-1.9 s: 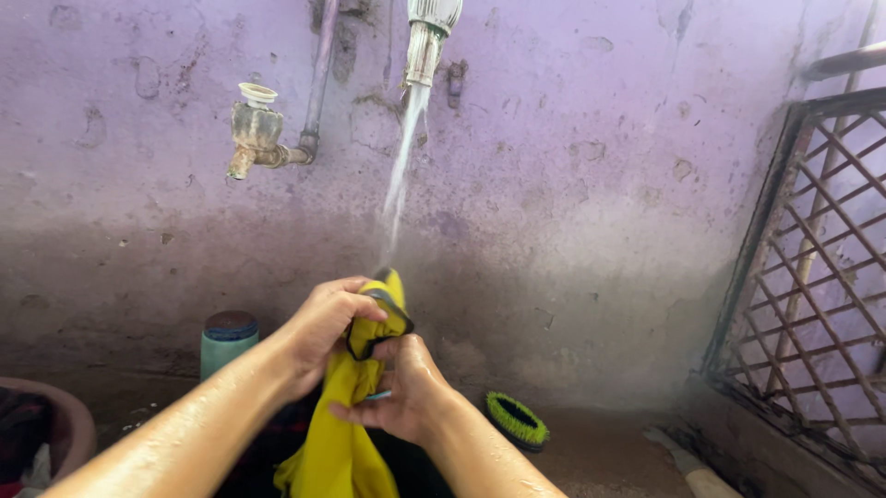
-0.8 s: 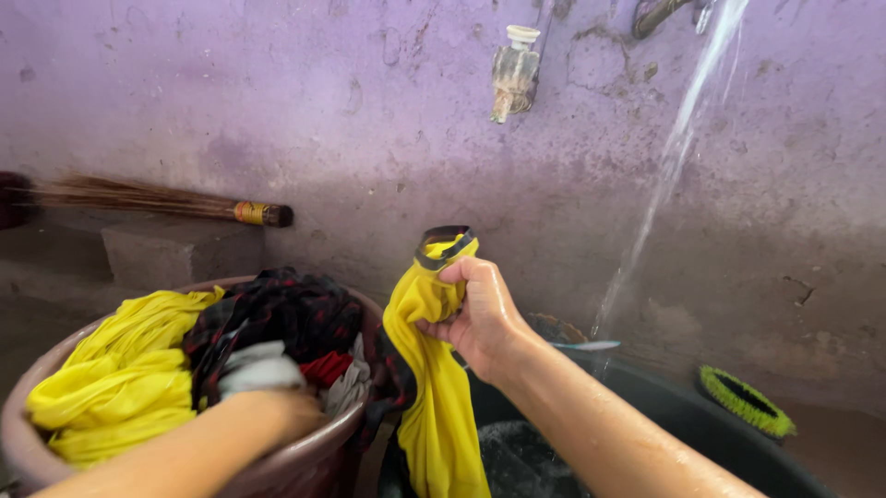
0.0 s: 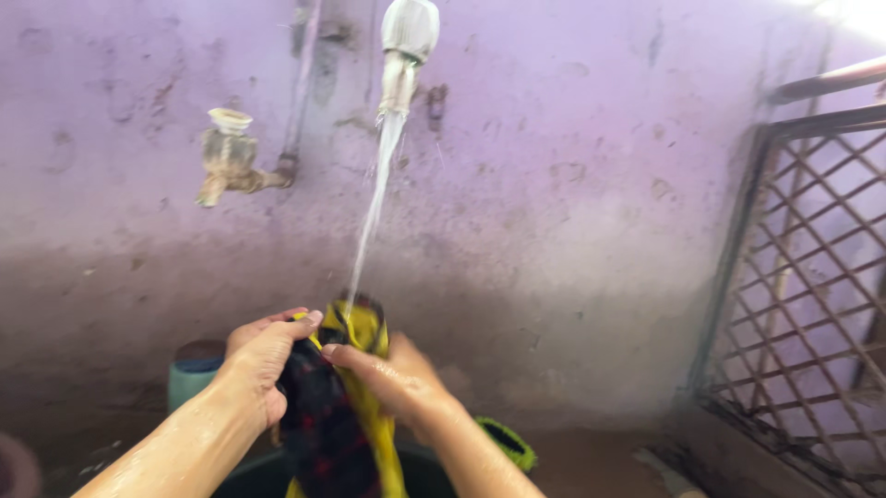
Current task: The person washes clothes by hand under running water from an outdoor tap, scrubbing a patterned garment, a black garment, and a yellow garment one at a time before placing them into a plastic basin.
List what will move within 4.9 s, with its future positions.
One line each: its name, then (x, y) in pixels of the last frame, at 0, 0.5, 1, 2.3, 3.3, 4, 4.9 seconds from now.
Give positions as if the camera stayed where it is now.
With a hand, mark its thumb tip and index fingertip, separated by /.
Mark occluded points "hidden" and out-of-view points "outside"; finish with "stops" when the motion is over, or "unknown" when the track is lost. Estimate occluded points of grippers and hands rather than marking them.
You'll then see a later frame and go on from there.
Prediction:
yellow shirt with dark plaid trim: (346, 401) (346, 401) (333, 412) (336, 445) (322, 400) (347, 476) (349, 492)
left hand: (317, 319)/(313, 317) (347, 317)/(349, 286) (322, 280)/(320, 290) (360, 368)/(389, 356) (326, 330)/(325, 332) (319, 400)/(323, 406) (344, 398)/(368, 370)
right hand: (334, 342)/(367, 347) (371, 358)/(368, 378) (345, 389)/(378, 370) (368, 357)/(365, 350) (309, 461)/(338, 430) (344, 400)/(338, 405) (314, 411)/(344, 397)

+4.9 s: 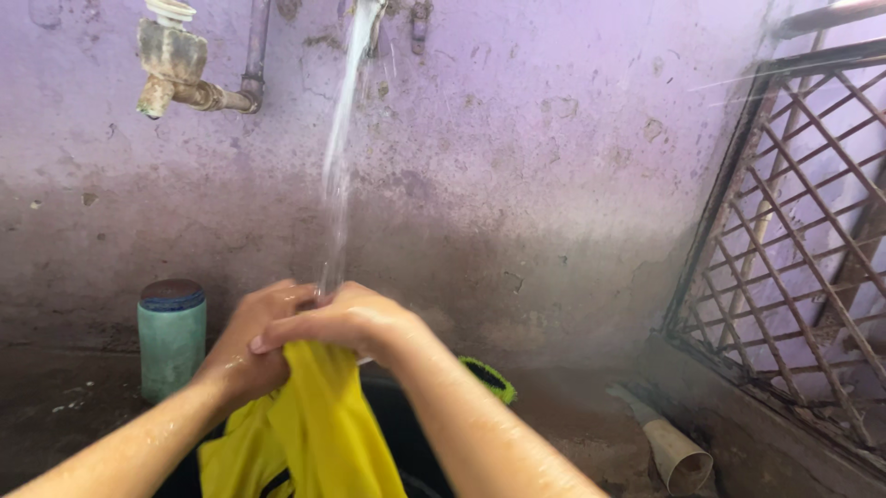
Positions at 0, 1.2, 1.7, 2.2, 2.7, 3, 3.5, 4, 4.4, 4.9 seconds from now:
yellow shirt with dark plaid trim: (312, 422) (318, 366) (294, 368) (294, 382) (288, 394) (297, 411) (300, 347) (299, 332) (322, 326) (302, 364)
left hand: (304, 333)/(330, 305) (314, 213)/(323, 227) (289, 220)/(285, 237) (339, 299)/(328, 259) (288, 336)/(297, 318) (300, 340)/(321, 306) (244, 344)/(287, 391) (270, 246)/(242, 244) (338, 286)/(344, 286) (192, 248)/(275, 288)
right hand: (268, 343)/(306, 332) (345, 241)/(336, 231) (315, 291)/(268, 296) (378, 277)/(324, 269) (322, 326)/(363, 308) (302, 372)/(330, 306) (344, 299)/(349, 269) (363, 347)/(350, 375) (368, 288)/(291, 300) (330, 330)/(291, 345)

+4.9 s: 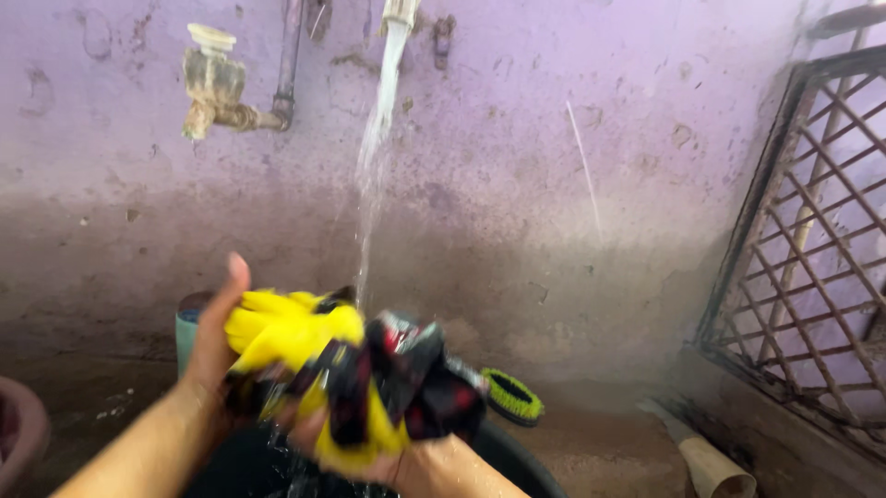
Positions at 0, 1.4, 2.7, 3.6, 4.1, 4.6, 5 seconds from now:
yellow shirt with dark plaid trim: (339, 371) (247, 254) outside (220, 297) (141, 440) (218, 491) (58, 399)
left hand: (239, 257)/(314, 296) (158, 213)/(239, 228) (241, 386)/(246, 389) (255, 210)/(223, 221) (284, 314)/(294, 343) (307, 444)/(317, 409) (141, 323)/(118, 335)
right hand: (366, 338)/(330, 352) (265, 218)/(310, 210) outside (318, 275)/(201, 274) outside/(76, 472) outside outside

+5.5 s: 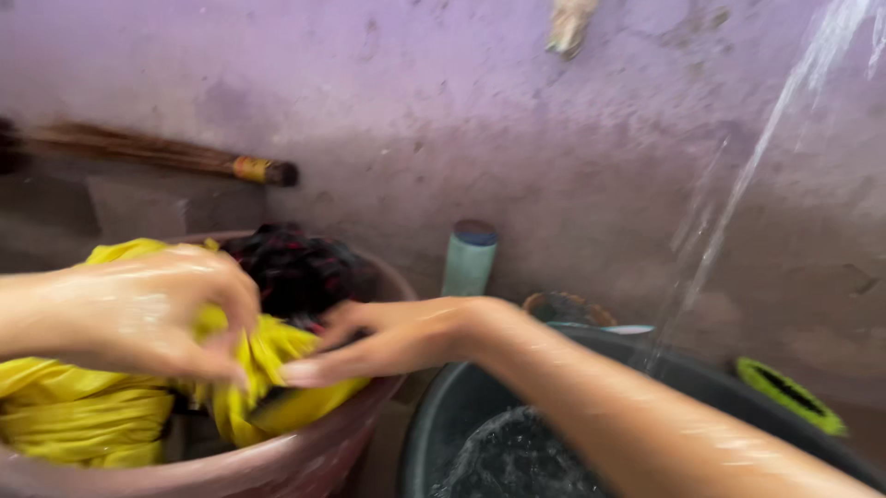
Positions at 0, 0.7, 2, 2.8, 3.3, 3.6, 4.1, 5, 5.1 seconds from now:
yellow shirt with dark plaid trim: (270, 373) (251, 418) (171, 435) (153, 444) (139, 443) (165, 444) (113, 436) (138, 456) (142, 452)
white and pink sock: hidden hidden hidden hidden hidden hidden (204, 489) (284, 429) (315, 388)
black and red plaid garment: (298, 273) (298, 273) (312, 308) (315, 302) (311, 305) (294, 308) stops
left hand: (246, 360)/(228, 325) (298, 431)/(271, 445) (119, 406)/(143, 390) (207, 349)/(202, 342) (238, 407)/(210, 311) (175, 495)/(230, 328) (179, 360)/(212, 288) (191, 375)/(229, 290) (202, 381)/(229, 295)
right hand: (307, 388)/(303, 365) (347, 391)/(361, 392) (276, 446)/(322, 399) (291, 388)/(293, 366) (263, 440)/(278, 408) (281, 458)/(270, 447) (293, 492)/(257, 484) (294, 391)/(292, 411) (312, 371)/(318, 382)

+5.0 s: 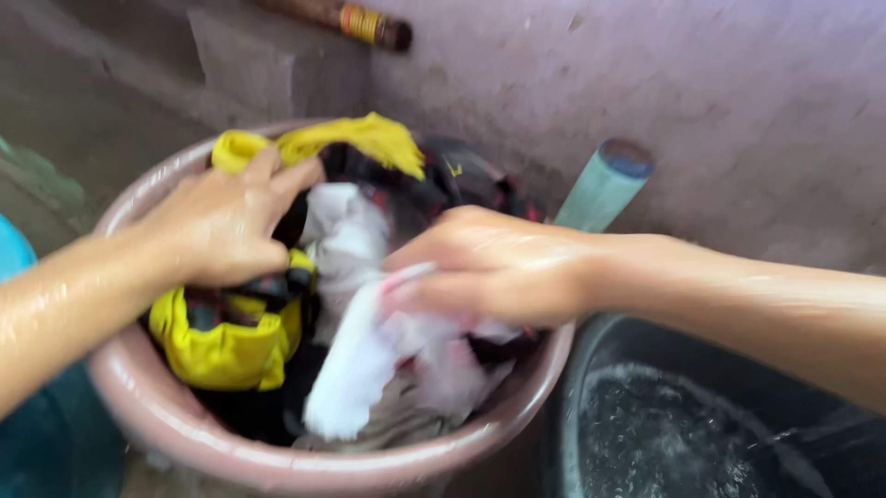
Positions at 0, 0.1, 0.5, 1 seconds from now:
yellow shirt with dark plaid trim: (228, 325) (232, 322) (236, 332) (229, 360)
white and pink sock: (395, 346) (438, 309) (402, 373) (636, 328)
left hand: (278, 249)/(318, 157) (290, 258)/(319, 163) (287, 266)/(314, 172) (312, 296)/(325, 229)
right hand: (412, 307)/(400, 323) (442, 290)/(437, 298) (432, 351)/(406, 336) (738, 260)/(690, 253)

